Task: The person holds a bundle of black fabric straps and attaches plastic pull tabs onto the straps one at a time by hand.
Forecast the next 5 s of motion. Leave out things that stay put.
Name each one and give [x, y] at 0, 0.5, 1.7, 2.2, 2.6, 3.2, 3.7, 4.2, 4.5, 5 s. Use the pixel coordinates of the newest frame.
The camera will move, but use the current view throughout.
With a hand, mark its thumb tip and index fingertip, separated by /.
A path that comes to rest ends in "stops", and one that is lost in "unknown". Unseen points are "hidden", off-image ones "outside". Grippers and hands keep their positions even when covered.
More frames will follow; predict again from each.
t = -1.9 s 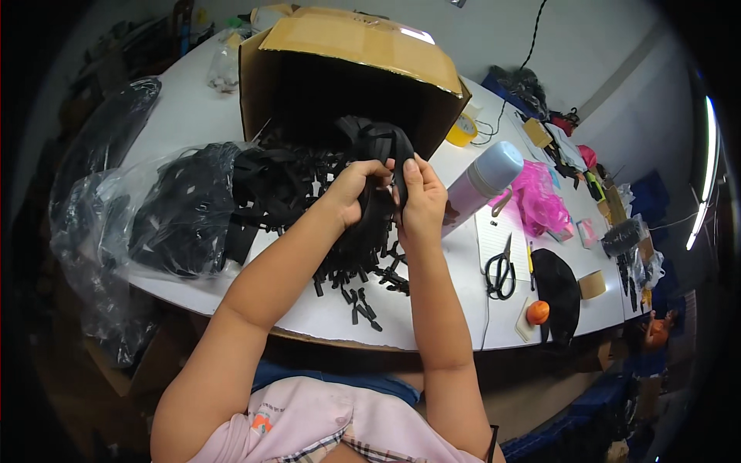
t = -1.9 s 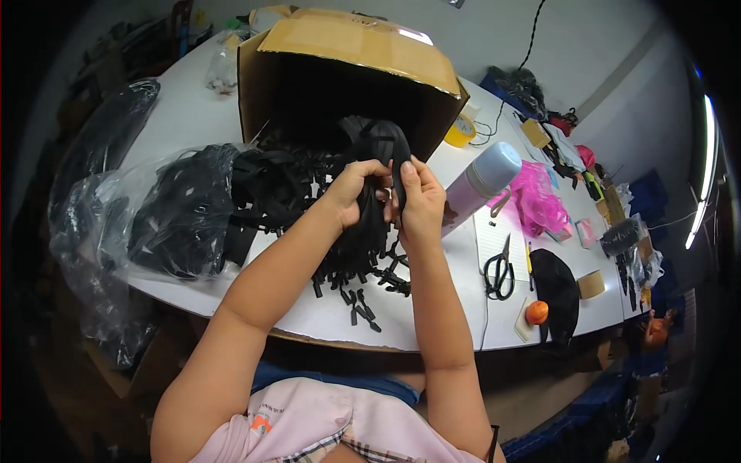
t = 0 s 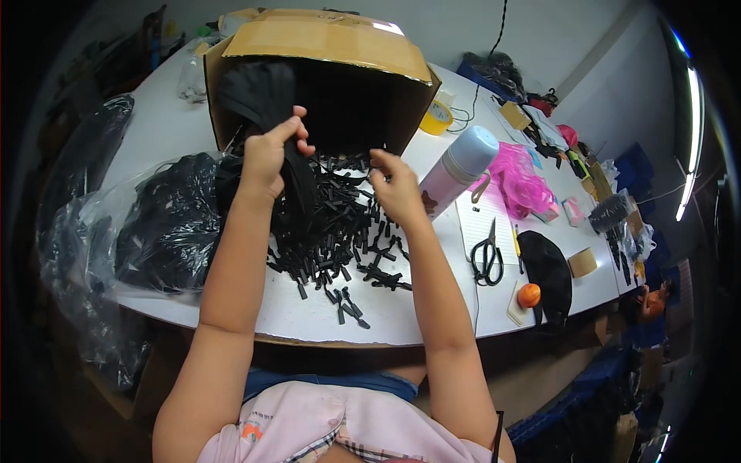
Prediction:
bundle of black fabric straps: [281, 133] [275, 154] [300, 162] [320, 180] [329, 186] [353, 178] [317, 175] [318, 223] [251, 297] [302, 338]
single black fabric strap: hidden [371, 117] [409, 177] [341, 187] [345, 175] [357, 187] hidden hidden hidden hidden
left hand: [299, 124]/[305, 120] [277, 113]/[286, 110] [305, 125]/[312, 121] [321, 134]/[351, 141] [339, 160]/[352, 148] [357, 194]/[366, 173] [345, 156]/[337, 143] [344, 213]/[345, 196] [280, 310]/[283, 293] [323, 356]/[327, 349]
right hand: [374, 172]/[374, 150] [368, 154]/[367, 144] [441, 188]/[416, 178] [359, 197]/[352, 210] [364, 206]/[358, 220] [367, 207]/[361, 217] [353, 220]/[355, 227] [357, 263]/[355, 232] [312, 325]/[316, 298] [347, 302]/[353, 276]

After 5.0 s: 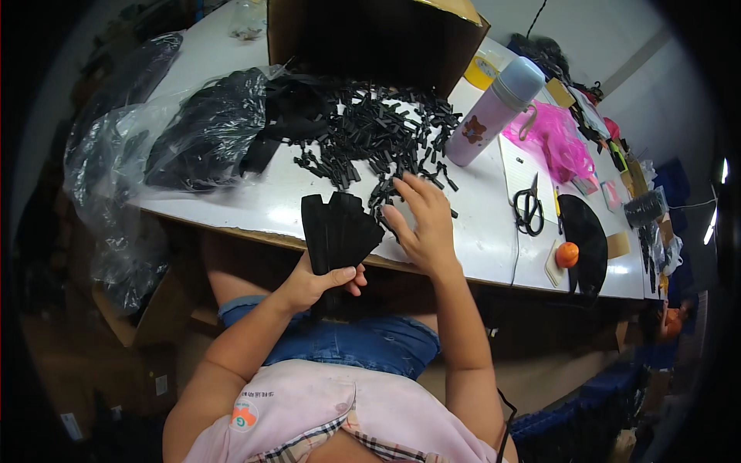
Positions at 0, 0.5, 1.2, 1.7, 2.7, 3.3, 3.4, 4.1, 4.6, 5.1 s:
bundle of black fabric straps: [336, 243] [354, 261] [363, 261] [355, 257] [348, 238] [335, 243] [339, 243] [343, 245] [340, 311] [340, 251]
left hand: [356, 265]/[360, 261] [376, 299]/[379, 293] [376, 294]/[377, 276] [372, 285]/[368, 270] [373, 263]/[367, 276] [360, 268]/[356, 279] [365, 269]/[359, 281] [371, 289]/[372, 273] [374, 293]/[374, 282] [369, 274]/[368, 262]
right hand: [389, 213]/[399, 186] [362, 276]/[364, 269] [402, 283]/[407, 271] [455, 312]/[472, 306] [418, 320]/[425, 319] [384, 328]/[393, 323] [389, 322]/[399, 317] [385, 285]/[390, 277] [377, 286]/[377, 286] [403, 262]/[401, 246]

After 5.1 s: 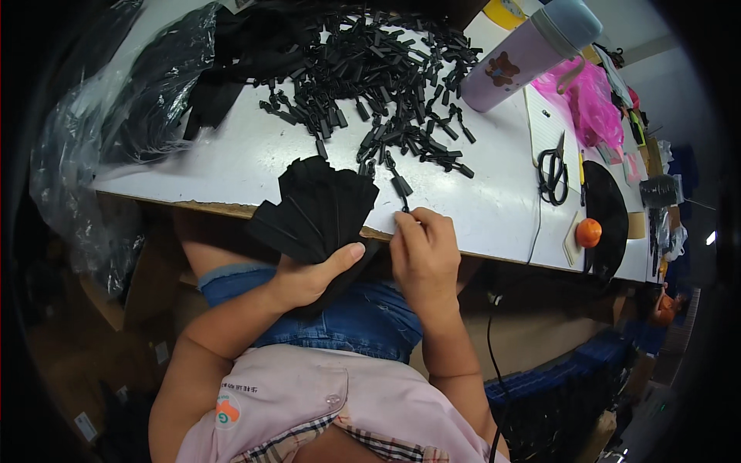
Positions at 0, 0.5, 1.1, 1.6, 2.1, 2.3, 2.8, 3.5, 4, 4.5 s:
bundle of black fabric straps: [321, 220] [327, 222] [328, 223] [319, 227] [304, 227] [303, 215] [310, 222] [307, 208] [348, 228] [317, 229]
black plastic pull tab: [405, 208] [371, 238] [370, 237] [369, 229] [367, 238] [367, 244] hidden hidden hidden hidden
left hand: [357, 250]/[357, 233] [362, 253]/[367, 239] [363, 251]/[367, 230] [359, 251]/[367, 232] [356, 247]/[366, 229] [352, 245]/[363, 229] [357, 252]/[367, 232] [345, 235]/[350, 224] [357, 271]/[365, 226] [359, 259]/[361, 237]
right hand: [401, 233]/[400, 214] [377, 249]/[383, 239] [379, 247]/[380, 236] [374, 249]/[379, 236] [369, 251]/[375, 243] [372, 252]/[374, 250] [367, 255]/[369, 251] [346, 273]/[358, 263] [370, 246]/[385, 219] [376, 246]/[387, 235]

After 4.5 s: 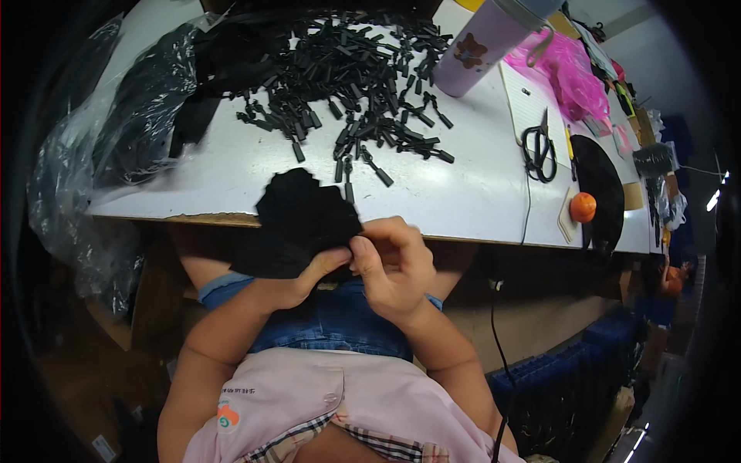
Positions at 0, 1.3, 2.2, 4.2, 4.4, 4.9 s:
bundle of black fabric straps: [301, 229] [314, 211] [282, 207] [301, 196] [269, 207] [297, 292]
left hand: [345, 255]/[347, 233] [349, 231]/[351, 214] [339, 234]/[343, 213] [334, 238]/[334, 207] [331, 245]/[331, 227] [342, 248]/[345, 237]
right hand: [359, 240]/[369, 228] [370, 219]/[373, 213] [357, 232]/[361, 229] [333, 232]/[334, 213] [347, 240]/[345, 235] [351, 242]/[342, 241]

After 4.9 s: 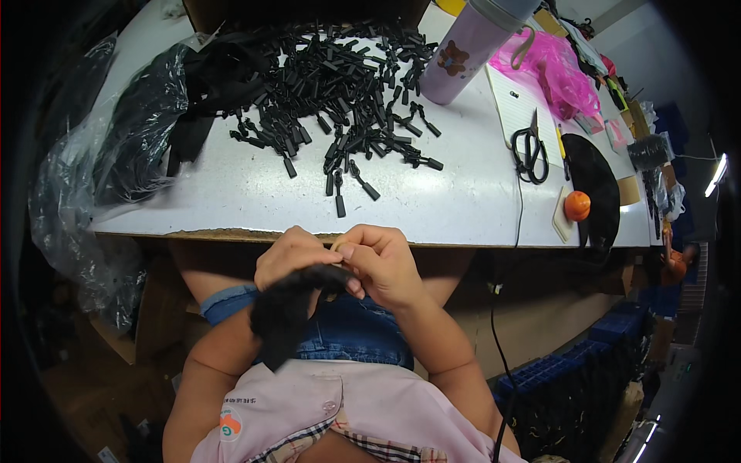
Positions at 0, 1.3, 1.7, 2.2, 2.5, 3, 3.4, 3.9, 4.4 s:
bundle of black fabric straps: [292, 303] [310, 216] [309, 220] [298, 219] [287, 220] [296, 219] [296, 214] [284, 206] [297, 209]
black plastic pull tab: hidden [365, 212] [354, 230] [351, 229] [351, 227] hidden hidden hidden hidden
left hand: [332, 259]/[335, 248] [345, 242]/[346, 227] [345, 242]/[346, 229] [341, 247]/[339, 223] [339, 249]/[340, 227] [338, 246]/[344, 226] [336, 247]/[341, 229] [324, 235]/[327, 223] [338, 254]/[342, 234]
right hand: [342, 253]/[333, 252] [394, 206]/[399, 201] [364, 239]/[362, 231] [358, 248]/[354, 233] [354, 249]/[357, 242] [352, 249]/[352, 246] [350, 256]/[351, 246] [334, 268]/[336, 246] [369, 235]/[373, 222]

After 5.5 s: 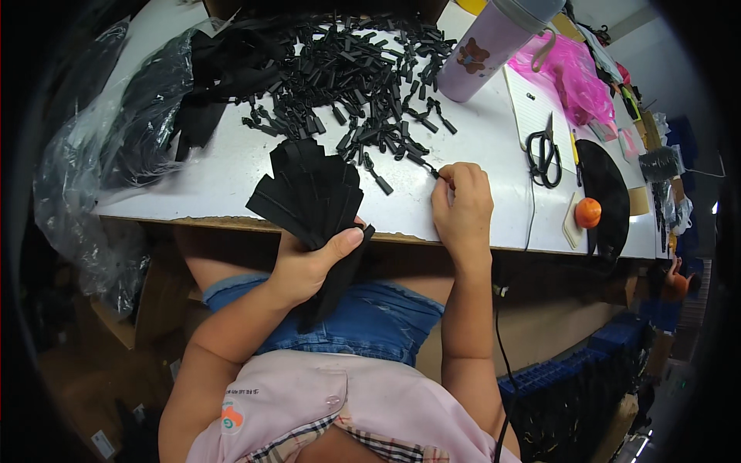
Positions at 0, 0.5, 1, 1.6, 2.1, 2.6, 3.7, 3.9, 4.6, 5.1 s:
bundle of black fabric straps: [310, 203] [323, 212] [303, 202] [308, 206] [311, 213] [293, 193] [282, 240] [287, 197] [321, 210] [336, 210]
black plastic pull tab: [433, 171] [366, 225] [356, 226] [362, 236] hidden hidden hidden hidden hidden hidden
black plastic pull tab: [381, 182] [381, 182] [381, 182] [381, 182] [381, 182] [381, 182] [381, 182] [373, 174] [366, 220] [368, 213]
left hand: [356, 234]/[356, 218] [359, 239]/[359, 216] [353, 235]/[353, 212] [353, 238]/[360, 217] [351, 235]/[359, 218] [335, 226]/[339, 212] [343, 244]/[343, 226] [331, 227]/[336, 212] [359, 229]/[357, 213] [358, 235]/[360, 216]
right hand: [446, 183]/[447, 172] [373, 234]/[376, 226] [370, 231]/[372, 221] [370, 238]/[371, 237] [365, 242]/[361, 241] [344, 257]/[345, 233] [362, 227]/[358, 221] [388, 175]/[394, 159] [378, 229]/[371, 214] [375, 240]/[364, 222]

